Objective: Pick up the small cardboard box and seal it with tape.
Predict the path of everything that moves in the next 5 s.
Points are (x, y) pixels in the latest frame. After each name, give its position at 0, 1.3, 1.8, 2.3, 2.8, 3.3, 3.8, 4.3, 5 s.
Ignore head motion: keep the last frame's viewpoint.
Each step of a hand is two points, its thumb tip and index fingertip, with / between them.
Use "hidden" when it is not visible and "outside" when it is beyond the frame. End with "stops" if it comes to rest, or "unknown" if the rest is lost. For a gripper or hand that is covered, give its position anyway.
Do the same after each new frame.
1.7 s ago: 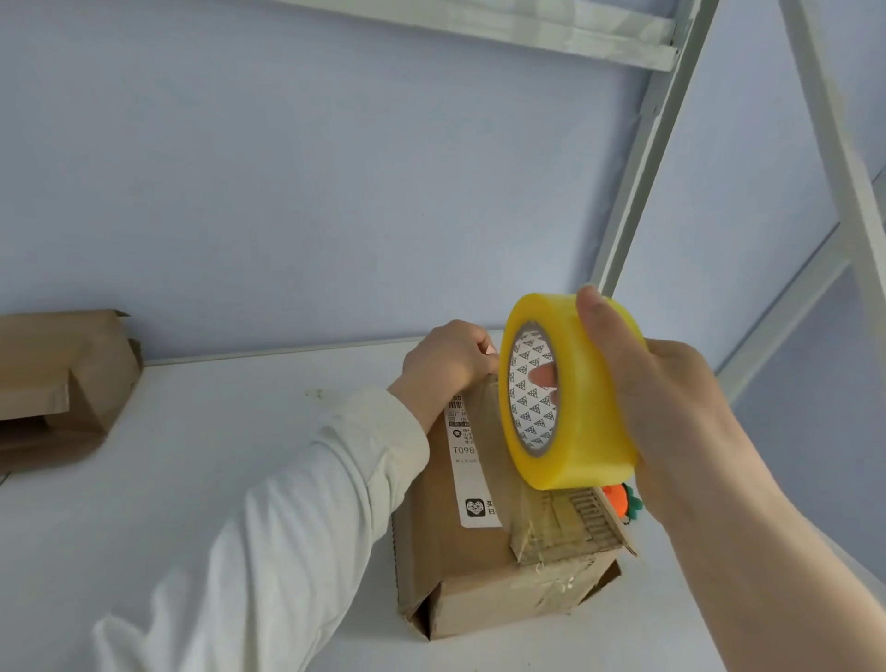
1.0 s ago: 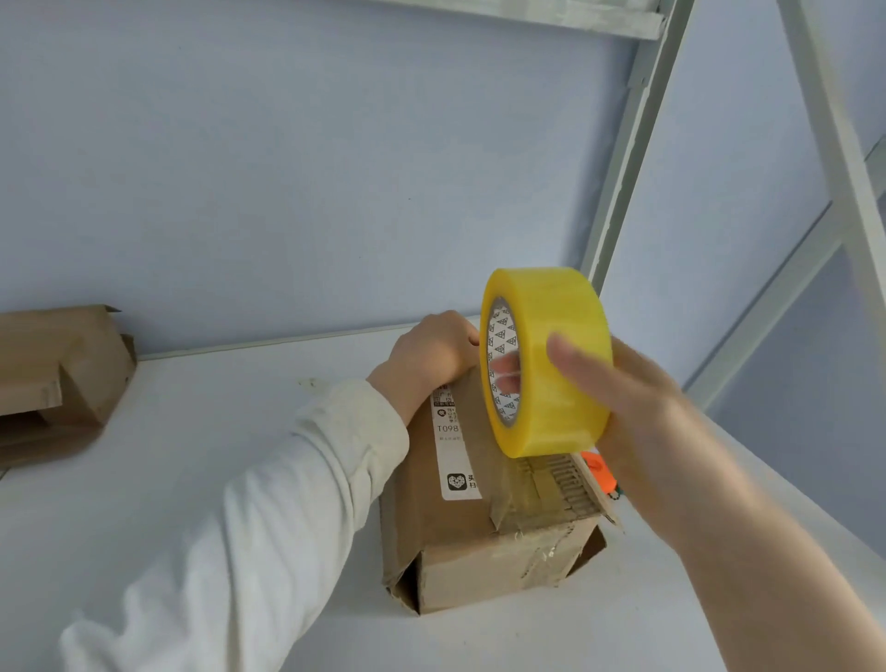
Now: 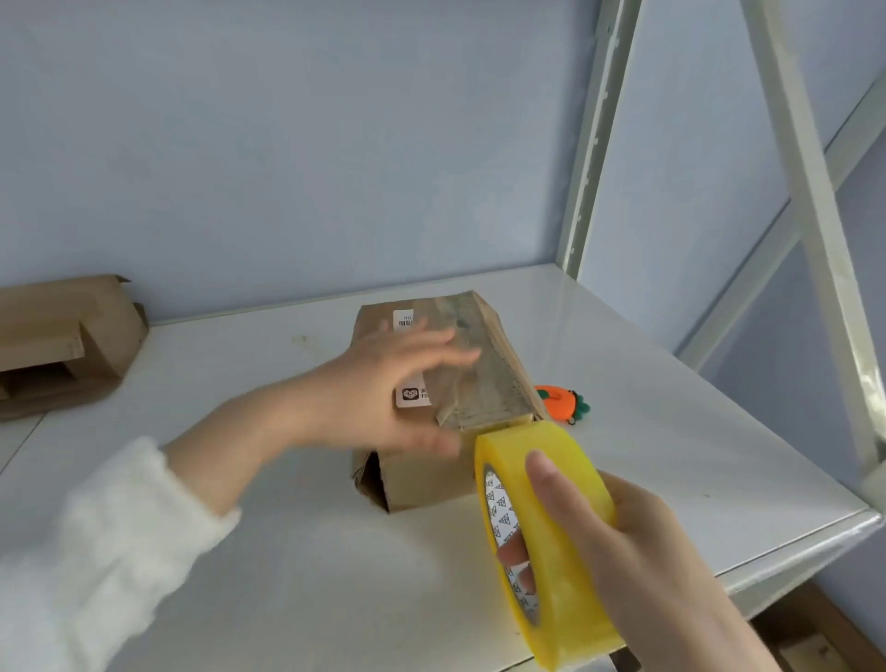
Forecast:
small cardboard box with white label: (446, 395) (385, 314) (392, 312) (407, 352) (397, 356) (385, 347) (400, 346) (404, 346) (398, 331)
yellow tape roll: (551, 543) (415, 151) (460, 344) (442, 261) (399, 249) (489, 360) (513, 418) (514, 436) (498, 418)
left hand: (467, 442)/(494, 350) (411, 284)/(388, 223) (411, 274)/(381, 216) (394, 250)/(367, 272) (437, 385)/(388, 284) (437, 382)/(386, 301) (443, 376)/(397, 321) (440, 382)/(400, 299) (422, 363)/(383, 288)
right hand: (548, 436)/(508, 489) (393, 53)/(383, 129) (431, 294)/(436, 332) (402, 209)/(390, 250) (363, 224)/(376, 264) (440, 248)/(443, 336) (482, 329)/(493, 396) (497, 356)/(495, 405) (468, 353)/(460, 412)

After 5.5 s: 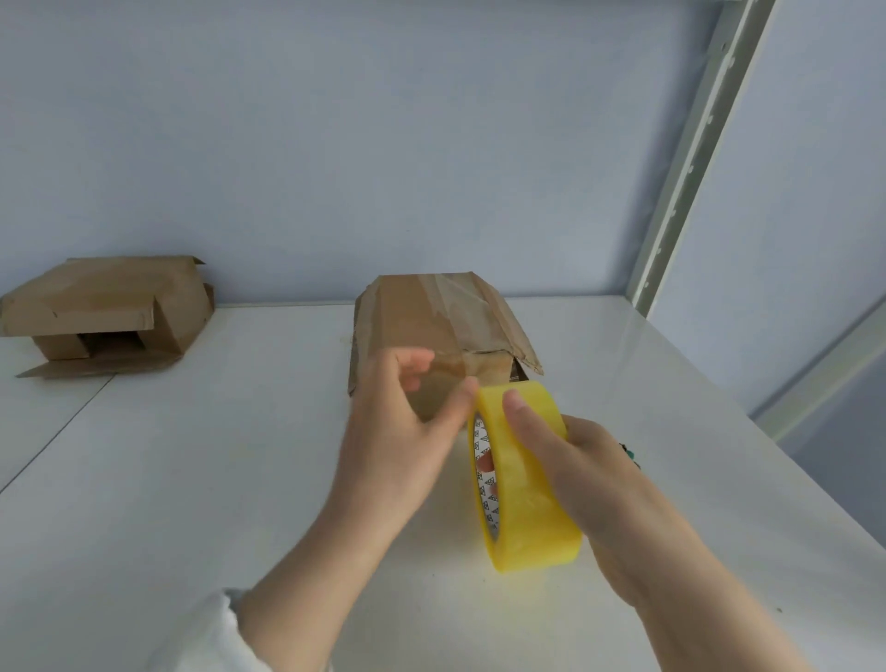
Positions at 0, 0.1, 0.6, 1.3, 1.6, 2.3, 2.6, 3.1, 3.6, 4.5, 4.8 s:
yellow tape roll: (523, 475) (527, 476) (508, 436) (509, 470) (511, 476) (513, 475) (514, 474) (514, 472) (518, 483) (405, 524) (174, 533)
orange carrot-shaped box cutter: (626, 454) (626, 454) (626, 454) (626, 454) (605, 419) (500, 360) (504, 362) (529, 358) (508, 298) (388, 349) (276, 349)
left hand: (464, 370)/(434, 346) (506, 361)/(484, 377) (459, 348)/(461, 306) (497, 368)/(499, 395) (490, 370)/(500, 397) (480, 382)/(486, 395) (477, 382)/(484, 396) (474, 382)/(486, 395) (480, 387)/(488, 395) (360, 397)/(368, 420) (159, 390)/(152, 411)
right hand: (510, 380)/(491, 429) (509, 390)/(491, 428) (492, 380)/(477, 410) (591, 406)/(601, 391) (582, 415)/(595, 406) (486, 369)/(474, 358) (492, 369)/(478, 360) (520, 369)/(505, 357) (502, 303)/(489, 278) (333, 384)/(326, 346) (122, 370)/(118, 351)

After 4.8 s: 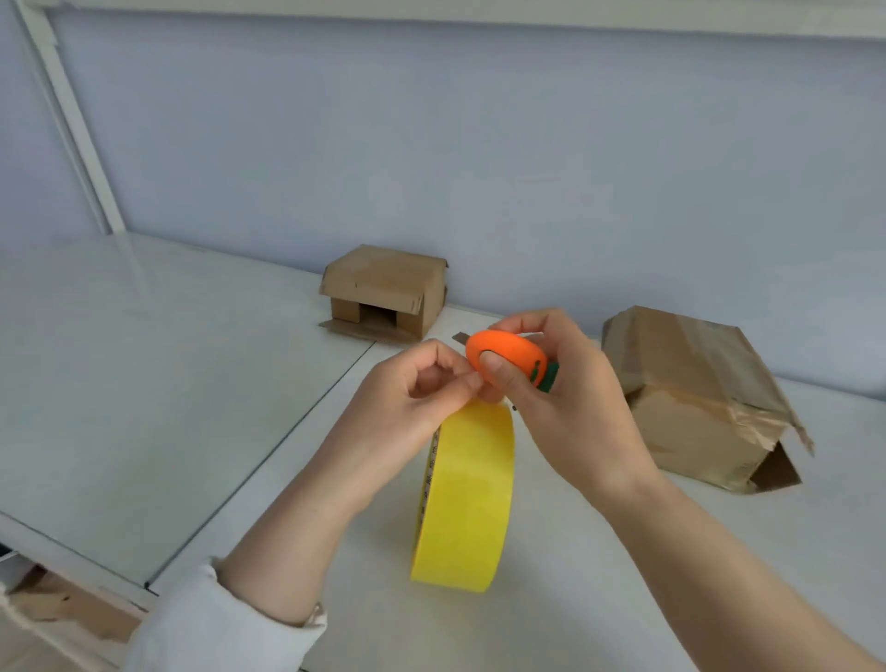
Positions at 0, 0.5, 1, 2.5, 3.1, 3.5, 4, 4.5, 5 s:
small cardboard box with white label: (696, 398) (696, 398) (696, 398) (758, 465) (739, 460) (734, 457) (771, 465) (755, 466) (755, 466)
yellow tape roll: (465, 493) (445, 468) (417, 454) (472, 375) (472, 375) (472, 375) (472, 375) (460, 402) (425, 464)
orange carrot-shaped box cutter: (508, 358) (485, 349) (482, 377) (482, 377) (482, 377) (482, 377) (482, 377) (482, 377) (475, 358)
left hand: (495, 375)/(486, 391) (464, 376)/(399, 289) (511, 347)/(511, 343) (766, 398)/(746, 350) (747, 387)/(678, 339) (745, 394)/(683, 352) (719, 374)/(678, 340) (491, 362)/(474, 353) (446, 379)/(450, 372)
right hand: (477, 351)/(494, 338) (442, 335)/(447, 322) (647, 347)/(633, 322) (815, 397)/(779, 350) (776, 413)/(770, 364) (781, 409)/(763, 365) (810, 375)/(763, 363) (663, 307)/(661, 285) (444, 354)/(444, 348)

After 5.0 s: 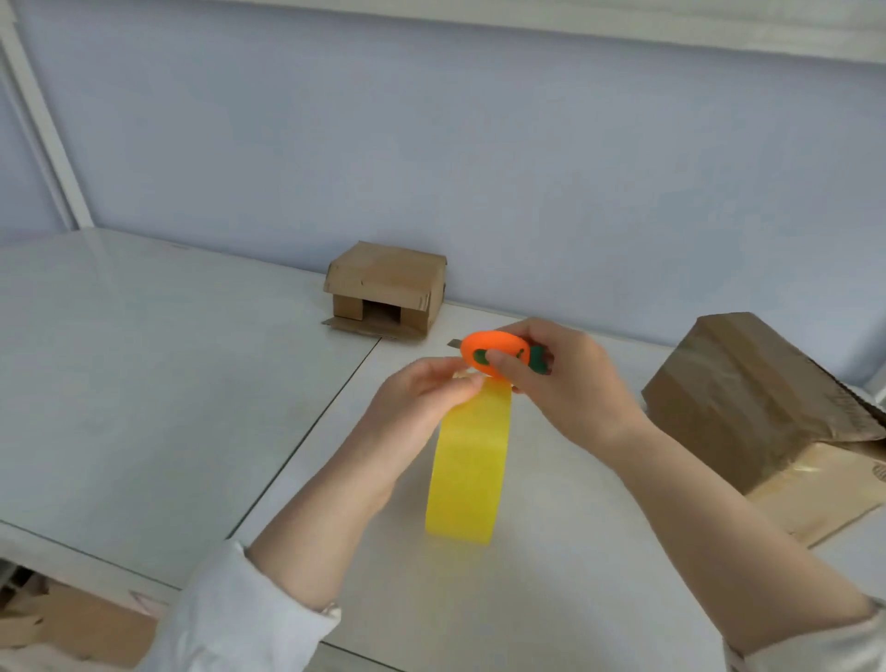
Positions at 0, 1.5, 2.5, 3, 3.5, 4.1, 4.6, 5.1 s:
small cardboard box with white label: (761, 423) (761, 423) (761, 423) (761, 423) (761, 423) (763, 437) (820, 431) (882, 341)
yellow tape roll: (469, 457) outside (810, 311) (808, 305) (824, 300) outside outside outside
orange carrot-shaped box cutter: (500, 353) (878, 576) stops
left hand: (493, 374)/(487, 367) outside (707, 324)/(707, 334) (702, 321)/(698, 324) (682, 327)/(691, 333) (736, 332)/(705, 350) (776, 477)/(787, 385) (803, 404)/(789, 226)
right hand: (485, 350)/(486, 344) outside (827, 224)/(804, 293) (829, 216)/(814, 284) (804, 297)/(764, 323) outside outside outside/(862, 197)

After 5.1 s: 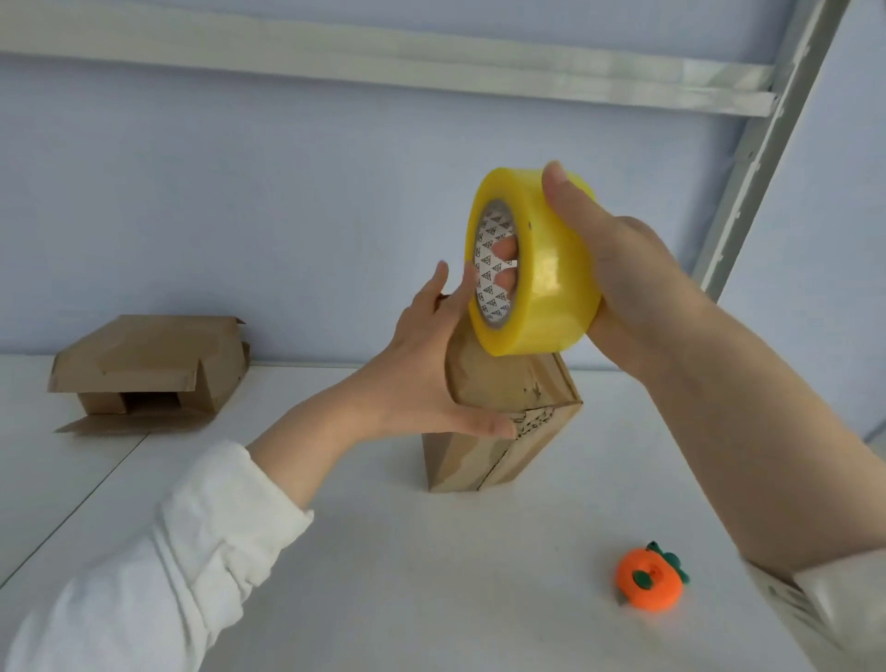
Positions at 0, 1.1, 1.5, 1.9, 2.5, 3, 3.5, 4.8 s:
small cardboard box with white label: (496, 402) (469, 392) (466, 389) (482, 435) (503, 455) (492, 453) (453, 387) (453, 387)
yellow tape roll: (533, 262) (498, 266) (546, 427) (572, 391) (498, 319) (575, 401) (607, 594) (471, 529)
left hand: (515, 448)/(486, 263) (494, 354)/(430, 259) (493, 358)/(455, 283) (487, 340)/(465, 341) (458, 345)/(461, 355) (450, 344)/(458, 354) (466, 339)/(465, 329) (473, 429)/(471, 450)
right hand: (536, 174)/(500, 239) (479, 190)/(480, 252) (537, 350)/(519, 414) (607, 282)/(542, 372) (484, 310)/(474, 328) (586, 319)/(557, 397) (614, 513)/(561, 546) (575, 485)/(578, 464)

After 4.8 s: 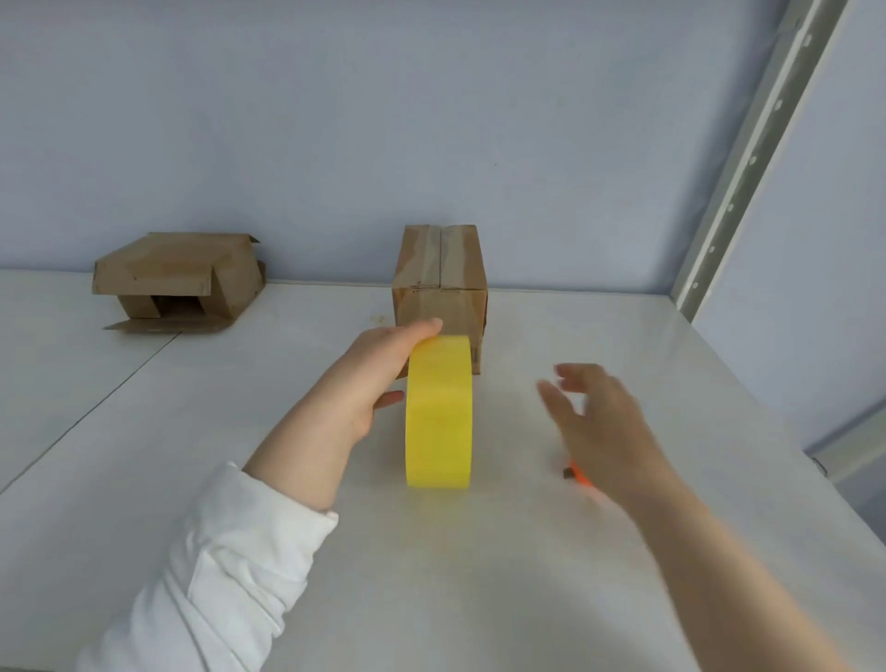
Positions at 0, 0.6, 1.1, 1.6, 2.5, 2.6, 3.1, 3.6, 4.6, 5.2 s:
yellow tape roll: (439, 412) (445, 423) (454, 430) stops
orange carrot-shaped box cutter: (580, 474) (528, 353) (439, 283) (443, 288) (477, 294) (478, 295) (483, 288) (441, 275) (449, 295) (458, 299)
right hand: (539, 376)/(551, 362) (535, 344)/(521, 321) (439, 290)/(430, 273) (446, 300)/(436, 287) (483, 308)/(470, 293) (481, 309)/(470, 293) (484, 300)/(476, 282) (437, 298)/(446, 270) (440, 313)/(433, 297) (453, 316)/(447, 299)

